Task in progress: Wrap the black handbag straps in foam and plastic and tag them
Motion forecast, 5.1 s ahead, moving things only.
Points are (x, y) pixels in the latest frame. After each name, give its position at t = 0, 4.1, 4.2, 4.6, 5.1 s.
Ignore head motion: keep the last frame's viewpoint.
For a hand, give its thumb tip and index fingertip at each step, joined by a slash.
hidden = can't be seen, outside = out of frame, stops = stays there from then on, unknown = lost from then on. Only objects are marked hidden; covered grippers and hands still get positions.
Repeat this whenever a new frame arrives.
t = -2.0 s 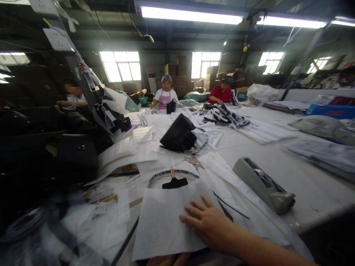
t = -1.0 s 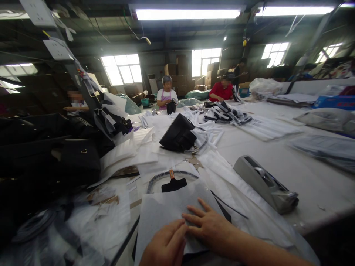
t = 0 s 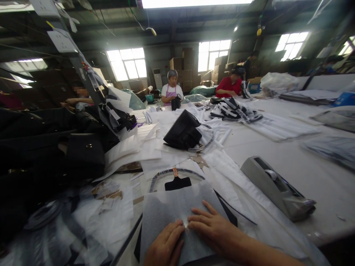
black handbag with gold clasp: (183, 222) (179, 206) (179, 209) (185, 217) (180, 228)
thin white wrapping sheet: (180, 222) (182, 211) (182, 215) (189, 219) (188, 236)
right hand: (203, 235)/(186, 229) (199, 219)/(189, 200) (199, 222)/(189, 199) (173, 180)/(178, 180) (185, 211)/(181, 213)

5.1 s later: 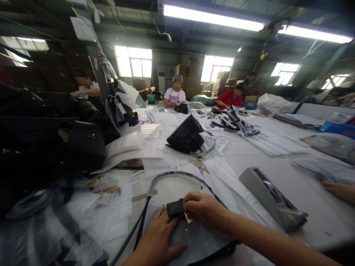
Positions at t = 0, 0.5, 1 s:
black handbag with gold clasp: (183, 229) (184, 237) (185, 236)
thin white wrapping sheet: (190, 238) (190, 250) (183, 243)
left hand: (181, 248)/(186, 213) (185, 252)/(188, 219) (191, 264)/(196, 253)
right hand: (189, 212)/(184, 214) (197, 232)/(186, 229) (194, 235)/(184, 231)

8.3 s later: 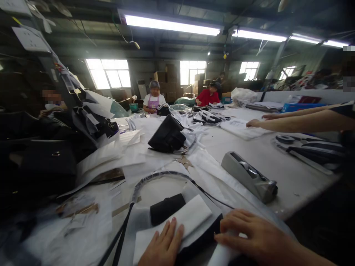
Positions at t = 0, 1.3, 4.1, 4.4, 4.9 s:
black handbag with gold clasp: (175, 225) (175, 233) (167, 205) (166, 202) (169, 201)
thin white wrapping sheet: (144, 220) (142, 220) (131, 215) (131, 213) (132, 212)
folded white foam pad: (175, 228) (171, 231) (161, 191) (160, 185) (162, 185)
rolled white foam insert: (223, 253) hidden (177, 200) (175, 196) (178, 196)
long white wrapping strip: hidden hidden (219, 189) (202, 200) (181, 229)
left hand: (159, 245)/(182, 228) (182, 242)/(185, 225) (151, 222)/(155, 198) (150, 217)/(151, 193) (151, 220)/(155, 195)
right hand: (234, 240)/(216, 238) (208, 241)/(196, 233) (228, 191)/(225, 194) (215, 208)/(203, 198) (183, 229)/(179, 209)

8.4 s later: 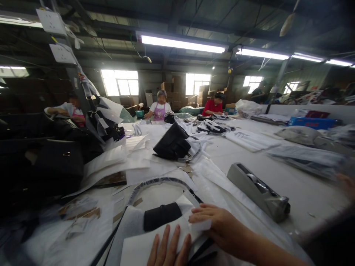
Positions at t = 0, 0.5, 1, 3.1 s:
black handbag with gold clasp: (164, 233) (167, 236) (168, 238) (167, 240)
long white wrapping strip: (200, 228) (205, 243) (204, 256) (202, 249)
right hand: (203, 228)/(188, 223) (206, 254)/(191, 235) (211, 252)/(194, 237) unknown

